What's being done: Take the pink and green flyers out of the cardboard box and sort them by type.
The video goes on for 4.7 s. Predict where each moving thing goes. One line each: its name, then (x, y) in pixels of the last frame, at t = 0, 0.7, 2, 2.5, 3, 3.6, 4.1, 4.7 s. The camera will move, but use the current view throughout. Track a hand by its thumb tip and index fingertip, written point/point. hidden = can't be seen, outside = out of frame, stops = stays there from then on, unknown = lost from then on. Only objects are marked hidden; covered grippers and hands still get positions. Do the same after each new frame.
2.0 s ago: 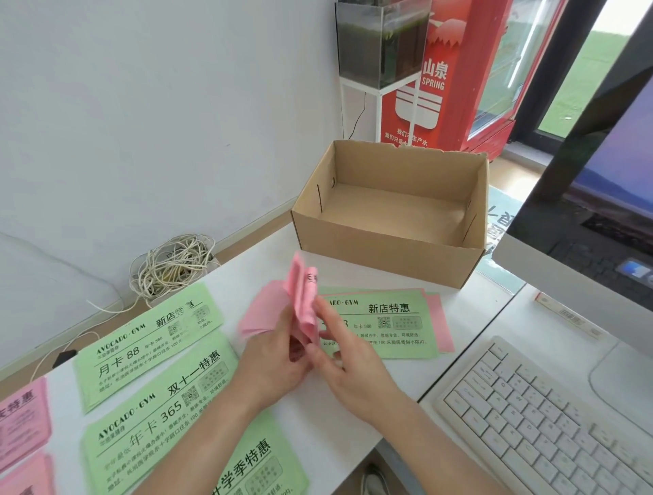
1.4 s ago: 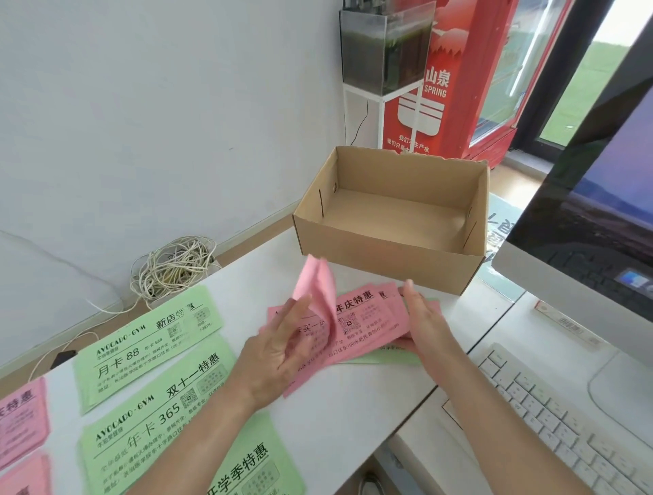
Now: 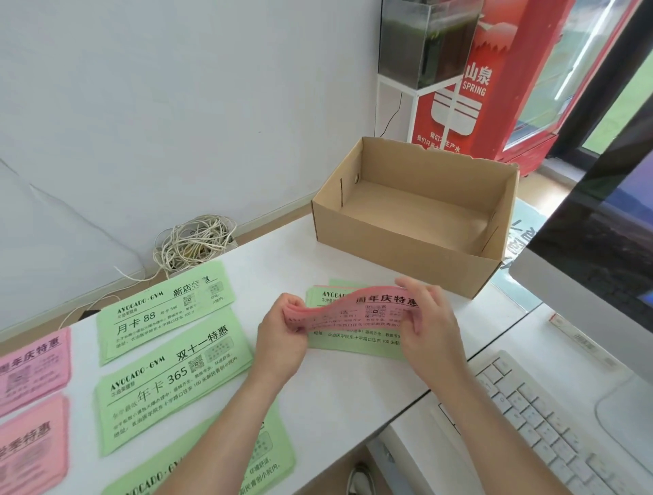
bunch of pink anniversary 99 flyers: (354, 310) (224, 336) (47, 365) (52, 371) (28, 371) stops
bunch of green 88 monthly-card flyers: (357, 339) (357, 339) (357, 339) (357, 339) (357, 339) (339, 334) (347, 311) (325, 302)
left hand: (300, 331)/(306, 314) (100, 410)/(73, 370) outside outside (72, 437)/(111, 417) (323, 356)/(322, 322) (302, 328)/(293, 337) (297, 337)/(281, 347)
right hand: (412, 314)/(394, 279) (264, 329)/(221, 321) (34, 374)/(33, 353) (21, 404)/(33, 378) (255, 422)/(257, 371) (360, 361)/(349, 320) (412, 325)/(407, 324) (386, 336)/(405, 322)

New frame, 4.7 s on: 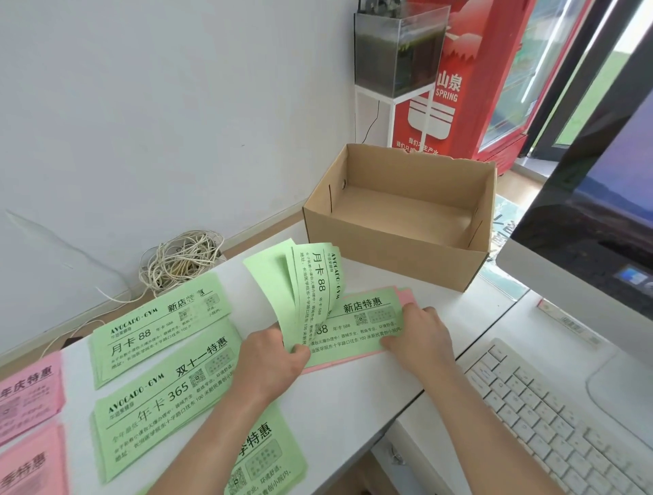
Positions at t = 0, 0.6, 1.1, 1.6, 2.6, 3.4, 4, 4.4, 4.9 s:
bunch of green 88 monthly-card flyers: (324, 303) (303, 297) (331, 309) (352, 333) (350, 318) (244, 414) (182, 323) (178, 318) (170, 321)
left hand: (298, 341)/(284, 353) (305, 334)/(295, 357) (304, 332)/(289, 343) (328, 351)/(336, 335) (297, 331)/(299, 325) outside/(90, 444) (95, 400)/(62, 341) (112, 363)/(111, 333) (118, 357)/(119, 338)
right hand: (385, 333)/(402, 318) (336, 307)/(352, 281) (398, 278)/(395, 280) (388, 308)/(376, 295) (408, 319)/(390, 289) (281, 393)/(258, 399) (213, 309)/(203, 307) (213, 282)/(208, 276) (220, 295)/(214, 275)

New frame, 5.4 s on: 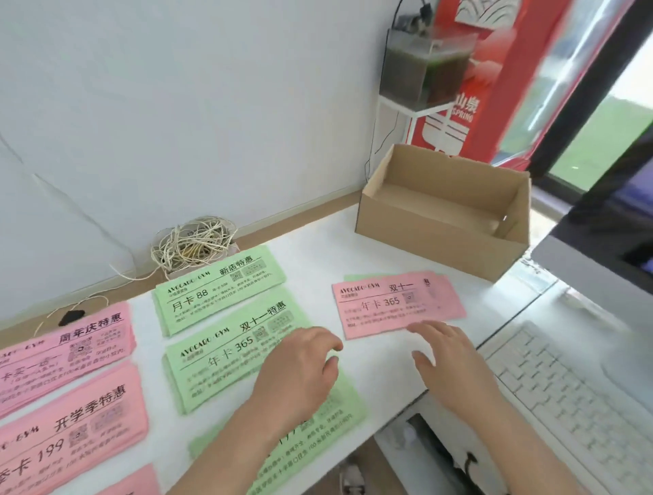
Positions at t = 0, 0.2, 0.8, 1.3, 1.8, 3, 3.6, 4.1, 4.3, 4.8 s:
bunch of pink 365 annual-card flyers: (396, 303) (396, 303) (400, 294) (397, 291) (382, 275) (406, 293) (243, 356) outside outside outside
small bunch of green 365 annual-card flyers: (357, 277) (357, 277) (357, 277) (357, 277) (420, 292) hidden (390, 287) stops
left hand: (338, 343)/(346, 330) (380, 332)/(378, 307) (357, 294)/(350, 301) (386, 336)/(381, 310) (377, 302)/(371, 307) (363, 305)/(347, 271) (210, 387)/(194, 377) outside outside outside
right hand: (414, 345)/(406, 317) (447, 323)/(441, 293) (450, 298)/(459, 293) (428, 318)/(432, 306) (455, 288)/(457, 259) (448, 271)/(442, 270) (293, 315)/(271, 256) (152, 447)/(118, 440) (139, 492)/(107, 457) outside

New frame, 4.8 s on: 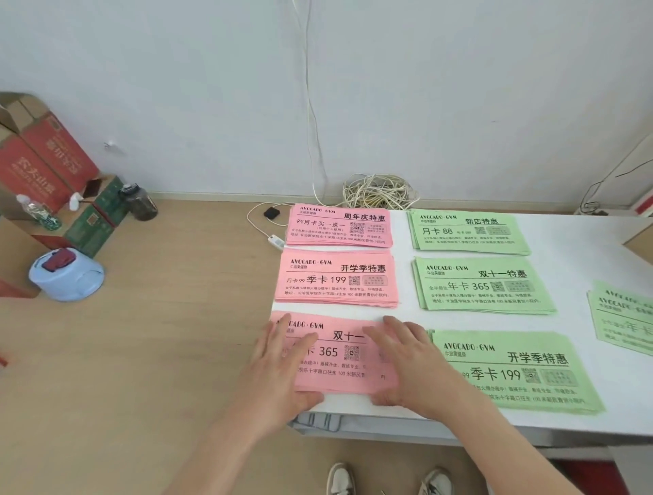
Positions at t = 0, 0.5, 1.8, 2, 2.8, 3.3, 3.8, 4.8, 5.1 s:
bunch of pink 365 annual-card flyers: (337, 354) (337, 356) (311, 348) stops
small bunch of green 365 annual-card flyers: (624, 317) (624, 317) (616, 338) (606, 335) (625, 327) (622, 335) (626, 339) (632, 330) (604, 315)
left hand: (325, 391)/(314, 328) (336, 380)/(327, 350) (610, 342)/(640, 322) outside outside/(642, 320) outside/(640, 312) outside (640, 319)/outside (618, 296)/(648, 244)
right hand: (368, 399)/(363, 322) (369, 390)/(360, 331) outside outside outside outside outside outside outside

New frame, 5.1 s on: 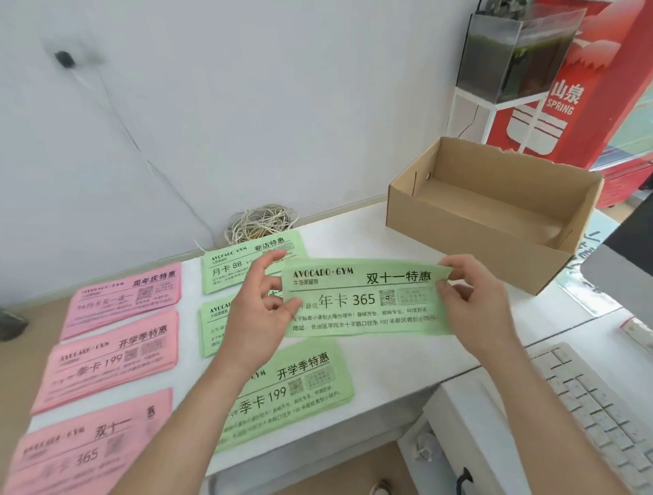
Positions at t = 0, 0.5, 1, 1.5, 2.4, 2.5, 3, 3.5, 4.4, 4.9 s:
small bunch of green 365 annual-card flyers: (367, 298) (264, 394) (255, 307) (263, 307) (264, 314) (264, 314) (255, 301) (254, 289) stops
stack of green 365 annual-card flyers: (216, 322) (216, 322) (216, 322) (216, 322) (241, 304) (242, 304) (234, 292) (236, 281) (245, 284) (251, 284)
left hand: (300, 297)/(287, 250) (247, 454)/(226, 350) (243, 345)/(229, 279) (249, 346)/(243, 284) (239, 345)/(234, 291) (239, 345)/(232, 296) (218, 313)/(206, 290) (227, 309)/(211, 288) (220, 308)/(205, 282) (217, 317)/(209, 293)
right hand: (444, 281)/(434, 271) (331, 348)/(310, 339) (309, 282)/(300, 267) (283, 327)/(282, 266) (289, 328)/(284, 275) (289, 331)/(285, 276) (306, 272)/(289, 262) (292, 281)/(302, 230) (300, 280)/(294, 238) (304, 287)/(295, 235)

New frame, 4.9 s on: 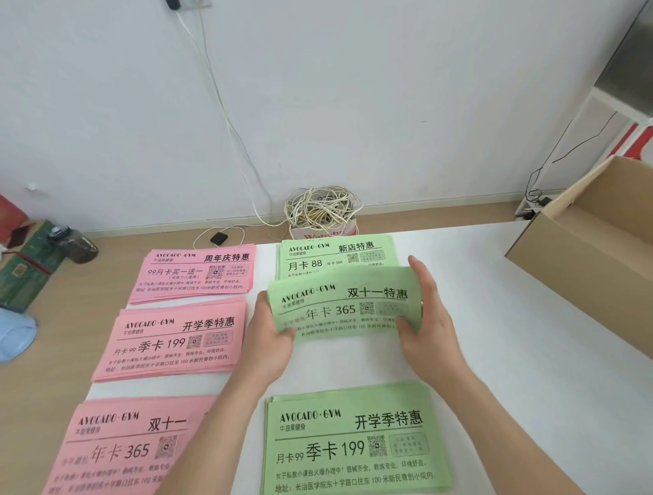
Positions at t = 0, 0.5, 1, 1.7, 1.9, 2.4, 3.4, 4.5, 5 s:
small bunch of green 365 annual-card flyers: (345, 304) (344, 326) stops
stack of green 365 annual-card flyers: (345, 304) (344, 326) stops
stack of green 199 season-card flyers: (354, 442) (354, 442) (359, 442) (365, 483) (376, 425) (372, 416) (356, 436) (365, 447) (369, 453)
left hand: (291, 326)/(288, 297) (289, 341)/(290, 320) outside/(354, 398) outside/(285, 393) (316, 442)/(309, 436) (328, 433)/(319, 418) (277, 450)/(288, 441) outside/(290, 439) outside/(357, 398)
right hand: (402, 318)/(411, 256) (399, 332)/(402, 307) (462, 434)/(476, 439) (451, 493)/(453, 468) (466, 445)/(467, 428) (442, 426)/(457, 371) (444, 458)/(436, 423) outside/(437, 410) outside/(381, 393)

